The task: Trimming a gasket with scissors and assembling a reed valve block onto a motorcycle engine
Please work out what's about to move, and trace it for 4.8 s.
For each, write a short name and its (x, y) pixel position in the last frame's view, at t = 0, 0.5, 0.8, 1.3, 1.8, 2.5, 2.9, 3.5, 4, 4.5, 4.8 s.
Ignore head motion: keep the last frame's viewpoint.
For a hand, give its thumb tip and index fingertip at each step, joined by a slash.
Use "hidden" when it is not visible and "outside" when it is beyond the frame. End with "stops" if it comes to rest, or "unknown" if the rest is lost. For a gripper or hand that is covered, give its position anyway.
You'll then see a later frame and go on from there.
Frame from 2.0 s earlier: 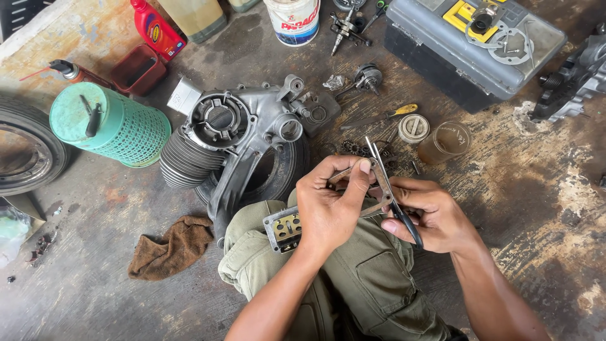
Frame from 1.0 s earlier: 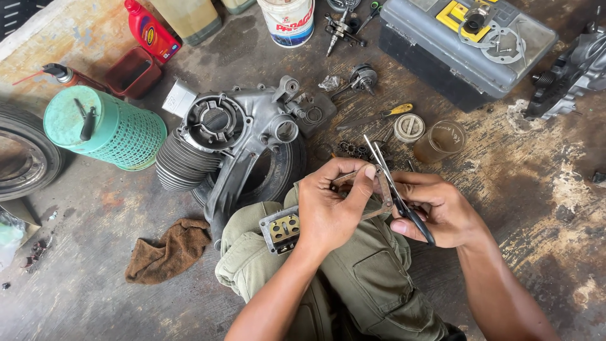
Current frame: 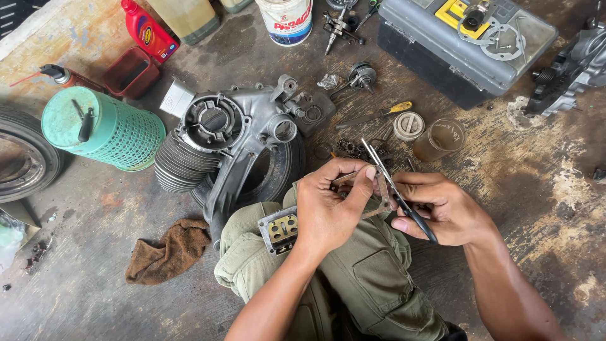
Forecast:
black-handled scissors: (399, 195) (403, 197) (408, 199) (410, 198) (412, 198) (395, 196) (394, 197) (394, 196) (407, 203) stops
brown rectangular gasket: (365, 194) (367, 195) (369, 196) (370, 196) (369, 195) (359, 182) (358, 184) stops
left hand: (367, 173)/(373, 174) (373, 176)/(378, 175) (378, 179)/(382, 178) (378, 181)/(381, 176) (379, 180)/(383, 177) (365, 166)/(365, 168) (363, 167)/(363, 172) (365, 169)/(365, 172) (369, 175)/(370, 178) (365, 174)/(367, 177) (363, 175)/(366, 177)
right hand: (395, 220)/(393, 215) (404, 226)/(399, 221) (410, 228)/(406, 223) (413, 232)/(402, 215) (414, 229)/(405, 216) (383, 224)/(379, 213) (382, 226)/(385, 222) (384, 221)/(376, 209) (406, 230)/(392, 215) (406, 229)/(392, 214) (406, 226)/(392, 210)

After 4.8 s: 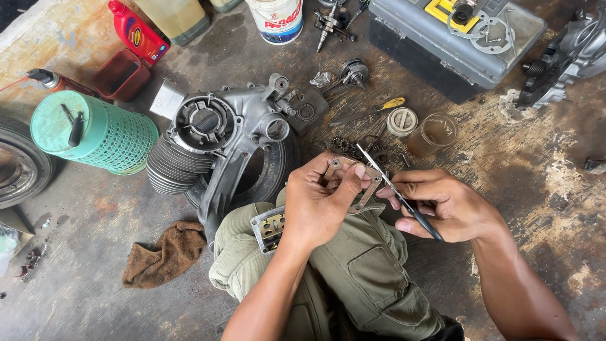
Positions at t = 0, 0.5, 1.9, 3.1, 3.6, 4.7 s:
right hand: (398, 222)/(385, 206) (403, 228)/(389, 205) (409, 229)/(394, 211) (411, 230)/(399, 209) (413, 232)/(397, 209) (415, 237)/(407, 221)

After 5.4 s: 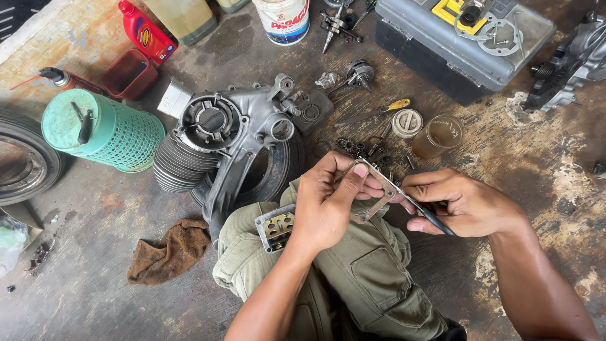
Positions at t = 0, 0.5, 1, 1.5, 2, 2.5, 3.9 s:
black-handled scissors: (409, 199) (414, 175) (412, 172) (411, 188) (396, 196) (390, 184) (387, 194)
left hand: (362, 170)/(364, 176) (358, 168)/(369, 160) (355, 168)/(370, 159) (365, 174)/(365, 170) (366, 177)/(373, 168) (355, 170)/(364, 161) (362, 179)/(370, 171)
right hand: (410, 229)/(405, 215) (412, 198)/(413, 162) (419, 182)/(414, 152) (409, 224)/(398, 193) (390, 226)/(380, 209) (386, 211)/(388, 182) (378, 221)/(376, 211)

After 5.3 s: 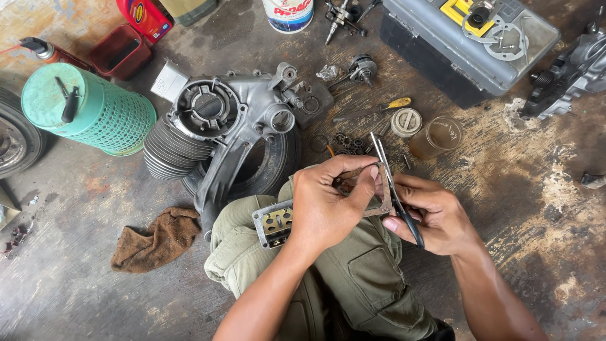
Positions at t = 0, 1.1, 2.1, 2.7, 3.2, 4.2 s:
black-handled scissors: (394, 193) (416, 170) (453, 140) (455, 141) (472, 139) (377, 184)
brown rectangular gasket: (366, 192) (365, 190) (380, 164) (383, 163) (367, 139) (336, 153)
left hand: (375, 171)/(381, 163) (373, 172)/(379, 164) (340, 158)/(362, 152) (339, 159)/(357, 146) (355, 162)/(345, 163) (359, 167)/(336, 159)
right hand: (387, 218)/(379, 207) (401, 200)/(396, 185) (412, 163)/(423, 147) (415, 162)/(429, 147) (432, 167)/(437, 138) (355, 218)/(357, 197)

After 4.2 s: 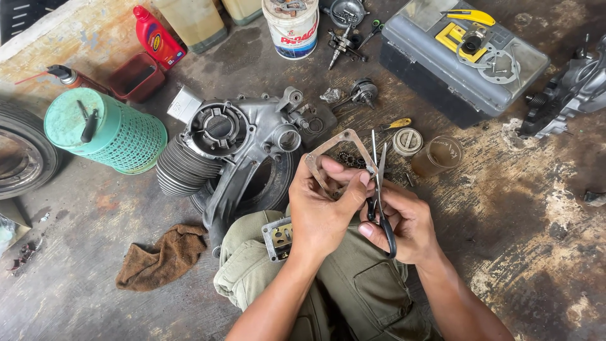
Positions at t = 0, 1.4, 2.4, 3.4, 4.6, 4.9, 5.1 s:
black-handled scissors: (380, 194) (382, 196) (392, 188) (399, 188) (396, 190) (418, 174) (449, 161)
brown rectangular gasket: (342, 165) (341, 173) (349, 175) (349, 175) (351, 180) (352, 175) (355, 175)
left hand: (363, 178)/(342, 170) (367, 184)/(365, 170) (370, 187)/(371, 176) (373, 184)/(372, 175) (373, 184)/(374, 178) (376, 185)/(375, 176) (376, 189)/(372, 174)
right hand: (359, 226)/(361, 206) (371, 222)/(368, 214) (389, 200)/(394, 178) (394, 202)/(401, 178) (403, 199)/(403, 182) (401, 193)/(404, 173) (414, 189)/(421, 173)

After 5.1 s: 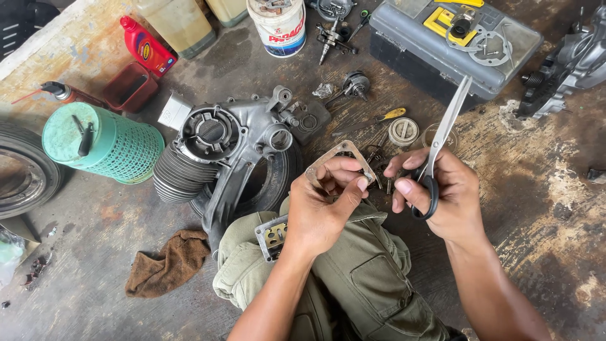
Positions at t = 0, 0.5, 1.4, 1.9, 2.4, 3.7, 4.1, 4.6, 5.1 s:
black-handled scissors: (435, 152) (418, 148) (427, 146) (431, 133) (428, 128) (460, 122) (450, 123) (447, 132) (453, 137)
brown rectangular gasket: (342, 171) (350, 175) (367, 175) (367, 178) (371, 175) (387, 160) (380, 156) (384, 145) (383, 145)
left hand: (364, 184)/(359, 169) (370, 190)/(359, 172) (347, 168)/(352, 159) (340, 166)/(351, 159) (343, 165)/(352, 169) (353, 178)/(355, 173) (353, 173)/(355, 172) (374, 184)/(366, 176) (366, 183)/(368, 182)
right hand: (403, 182)/(409, 166) (385, 180)/(397, 166) (396, 175)/(406, 159) (402, 161)/(411, 147) (401, 156)/(409, 142) (424, 149)/(436, 134) (416, 156)/(424, 136) (407, 156)/(421, 143) (406, 155)/(426, 147)

